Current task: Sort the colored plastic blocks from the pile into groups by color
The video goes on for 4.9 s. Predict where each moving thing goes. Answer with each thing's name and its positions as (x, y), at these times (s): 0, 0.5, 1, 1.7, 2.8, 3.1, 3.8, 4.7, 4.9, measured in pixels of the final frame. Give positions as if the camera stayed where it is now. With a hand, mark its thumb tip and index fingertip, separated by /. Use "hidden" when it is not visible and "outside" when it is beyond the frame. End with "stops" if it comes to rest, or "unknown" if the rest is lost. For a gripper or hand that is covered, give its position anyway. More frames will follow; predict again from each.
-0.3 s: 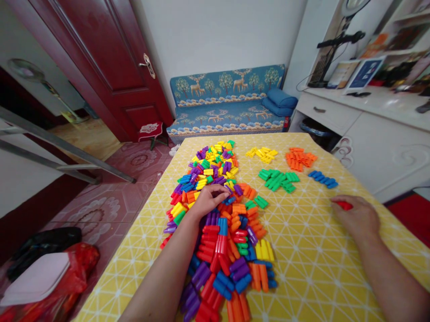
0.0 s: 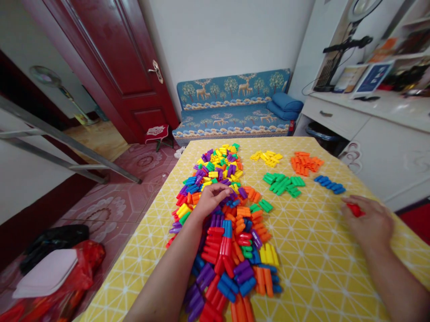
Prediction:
green block: (266, 206) (265, 204) (292, 190) stops
purple block: (232, 194) (232, 194) (232, 194) (231, 195) (290, 205) (297, 209) stops
left hand: (232, 191)/(232, 192) (217, 188)/(219, 187) (219, 192)/(220, 188) (224, 197)/(234, 190) (230, 200)/(234, 197) (220, 199)/(224, 189) (228, 193)/(227, 191) (232, 203)/(231, 191) (234, 205)/(233, 191)
right hand: (344, 204)/(344, 201) (265, 205)/(264, 195) (289, 186)/(293, 179) (264, 202)/(259, 200) (287, 202)/(282, 201) (289, 203)/(290, 202) (239, 205)/(235, 200) (236, 206)/(236, 195) (237, 205)/(236, 195)

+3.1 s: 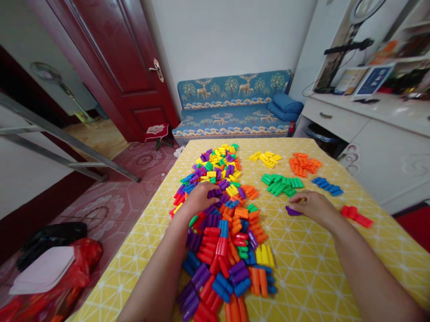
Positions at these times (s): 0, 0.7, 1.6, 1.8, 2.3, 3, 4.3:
blue block: (232, 204) (227, 201) (227, 198) (229, 199) (233, 200) (314, 187) (316, 188)
purple block: (241, 192) (241, 192) (241, 192) (241, 192) (241, 192) (241, 192) (248, 200)
left hand: (217, 199)/(221, 190) (225, 193)/(224, 191) (229, 203)/(228, 191) (231, 205)/(230, 191) (231, 205)/(233, 189) (227, 196)/(227, 189) (226, 199)/(229, 188)
right hand: (286, 204)/(287, 203) (236, 205)/(232, 200) (233, 206)/(233, 196) (234, 206)/(234, 196) (233, 207)/(231, 193) (314, 195)/(310, 189) (245, 204)/(243, 192)

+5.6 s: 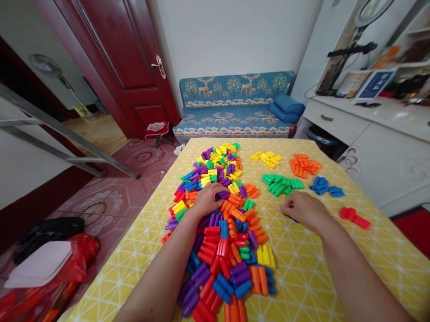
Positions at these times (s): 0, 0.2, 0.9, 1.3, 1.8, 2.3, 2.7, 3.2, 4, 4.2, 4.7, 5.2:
green block: (249, 205) (249, 205) (286, 189) (283, 170) stops
purple block: (243, 191) (243, 191) (243, 191) (243, 191) (245, 201) (306, 192) (282, 207) (286, 209) hidden hidden hidden hidden
purple block: (222, 195) (222, 197) (221, 196) (219, 194) (219, 194) (218, 193) (218, 193) (213, 186) (270, 198) (277, 209) (277, 211) (277, 208)
purple block: hidden hidden hidden hidden hidden hidden hidden hidden (212, 187) (210, 185) (216, 188) (222, 188)
left hand: (222, 201)/(230, 193) (221, 201)/(228, 196) (223, 201)/(229, 193) (221, 194)/(227, 192) (221, 200)/(228, 191) (222, 197)/(226, 192) (222, 196)/(227, 191) (223, 190)/(220, 182) (222, 187)/(220, 187) (217, 184)/(219, 190) (217, 186)/(221, 189) (224, 190)/(226, 183)
right hand: (276, 206)/(285, 210) (258, 202)/(256, 200) (279, 190)/(282, 183) (261, 194)/(260, 184) (242, 204)/(237, 197) (302, 188)/(302, 187) (278, 200)/(278, 202) (247, 199)/(242, 192) (267, 201)/(268, 192) (283, 217)/(284, 211) (273, 213)/(268, 204) (230, 202)/(224, 184)

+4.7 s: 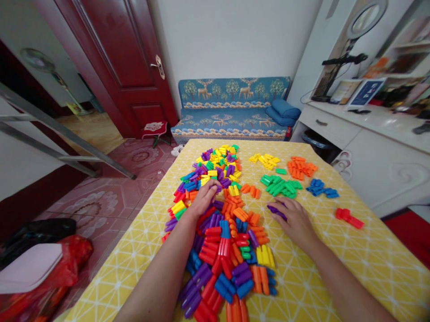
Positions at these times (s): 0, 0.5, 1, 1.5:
purple block: (217, 189) (223, 188) (230, 197) (232, 201)
right hand: (272, 213)/(268, 204) (231, 202)/(224, 184) (229, 200)/(228, 191) (248, 195)/(242, 186)

